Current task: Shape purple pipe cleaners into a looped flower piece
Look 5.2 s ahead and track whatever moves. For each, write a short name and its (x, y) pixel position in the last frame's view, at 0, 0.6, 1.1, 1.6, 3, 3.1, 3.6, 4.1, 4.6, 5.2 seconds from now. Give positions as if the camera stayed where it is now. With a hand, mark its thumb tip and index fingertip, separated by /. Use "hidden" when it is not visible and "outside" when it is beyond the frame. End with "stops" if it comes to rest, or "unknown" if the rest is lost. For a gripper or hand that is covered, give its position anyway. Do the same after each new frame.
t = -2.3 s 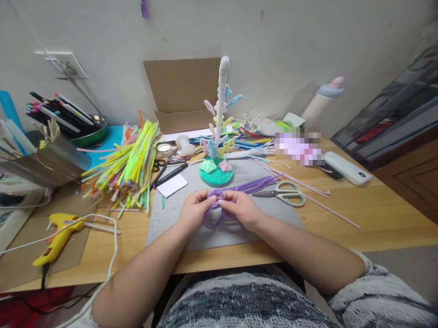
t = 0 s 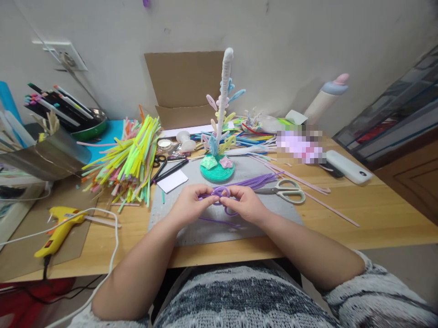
left hand: (220, 198)/(219, 200) (219, 198)/(218, 202) (213, 189)/(215, 174) (216, 191)/(213, 188) (223, 195)/(221, 197) (223, 195)/(220, 197) (221, 197)/(219, 198) (220, 191)/(218, 196) (222, 194)/(218, 198) (221, 196)/(221, 200)
right hand: (220, 200)/(218, 202) (218, 200)/(221, 202) (225, 194)/(224, 198) (224, 189)/(217, 193) (228, 184)/(228, 187) (227, 183)/(226, 188) (226, 194)/(225, 186) (223, 191)/(228, 195) (221, 192)/(225, 196) (221, 197)/(220, 197)

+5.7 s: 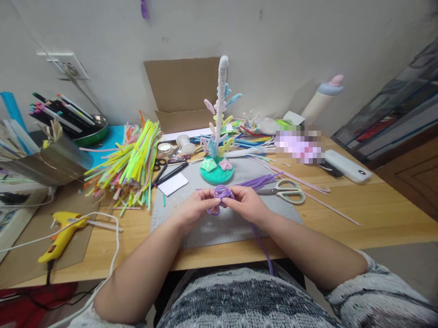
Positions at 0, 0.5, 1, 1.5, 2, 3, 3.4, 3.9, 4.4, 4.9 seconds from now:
right hand: (222, 200)/(221, 202) (222, 201)/(221, 203) (222, 196)/(222, 197) (222, 198)/(219, 200) (221, 202)/(219, 203) (224, 214)/(220, 202) (229, 201)/(227, 205) (221, 203)/(220, 200) (222, 201)/(224, 201) (222, 196)/(226, 198)

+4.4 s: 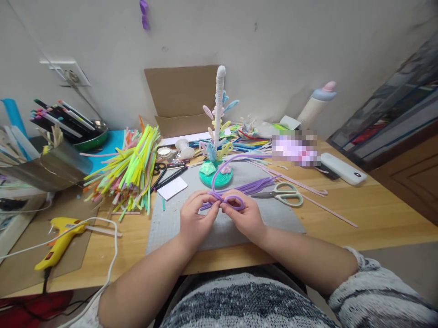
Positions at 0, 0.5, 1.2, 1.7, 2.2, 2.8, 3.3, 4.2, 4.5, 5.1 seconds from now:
looped purple pipe cleaner piece: (220, 198) (220, 196) (218, 195) (216, 195) (217, 195) (215, 195) (211, 195) (214, 217) (206, 216) (211, 198)
left hand: (217, 204)/(217, 204) (222, 201)/(222, 200) (223, 202)/(221, 202) (222, 200)/(218, 202) (223, 201)/(220, 205) (221, 200)/(219, 199) (215, 198)/(214, 199) (214, 222)/(213, 226) (208, 216)/(207, 221) (213, 204)/(213, 205)
right hand: (221, 205)/(223, 205) (222, 199)/(225, 202) (221, 200)/(221, 200) (223, 201)/(223, 199) (225, 199)/(224, 201) (223, 200)/(221, 201) (223, 202)/(215, 199) (229, 191)/(229, 199) (253, 201)/(248, 196) (283, 193)/(272, 191)

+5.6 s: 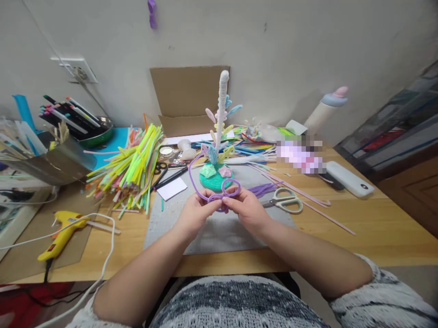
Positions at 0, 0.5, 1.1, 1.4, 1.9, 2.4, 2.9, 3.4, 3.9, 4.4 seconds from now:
looped purple pipe cleaner piece: (220, 194) (218, 196) (219, 196) (220, 195) (224, 202) (223, 201) (221, 201) (220, 201) (220, 201) (219, 206)
left hand: (224, 201)/(219, 202) (222, 201)/(217, 202) (222, 201)/(218, 203) (218, 197)/(215, 196) (217, 203)/(221, 201) (220, 199)/(217, 197) (217, 197)/(217, 198) (216, 195)/(214, 197) stops
right hand: (222, 199)/(225, 196) (221, 201)/(218, 198) (220, 201)/(217, 200) (223, 197)/(221, 195) (233, 191)/(226, 202) (224, 197)/(224, 202) (219, 202)/(217, 205) (219, 200)/(219, 205) (219, 201)/(222, 206) (221, 200)/(217, 206)

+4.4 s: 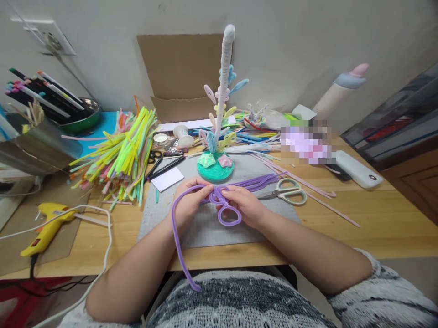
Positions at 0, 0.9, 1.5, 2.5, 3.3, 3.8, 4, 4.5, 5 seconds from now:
looped purple pipe cleaner piece: (218, 198) (220, 194) (223, 193) (221, 192) (220, 193) (218, 194) (218, 195) (219, 195) (227, 200)
left hand: (215, 186)/(211, 189) (220, 195)/(222, 194) (221, 197)/(223, 196) (218, 195)/(221, 194) (215, 188)/(213, 187) (215, 189)/(212, 189) (216, 190)/(211, 191) (218, 192)/(214, 194) (202, 177)/(206, 178)
right hand: (221, 192)/(216, 198) (222, 191)/(220, 193) (224, 187)/(225, 189) (221, 193)/(218, 194) (219, 196)/(220, 198) (218, 199)/(218, 199) (217, 200)/(218, 201) (218, 198)/(217, 200) (225, 194)/(226, 202)

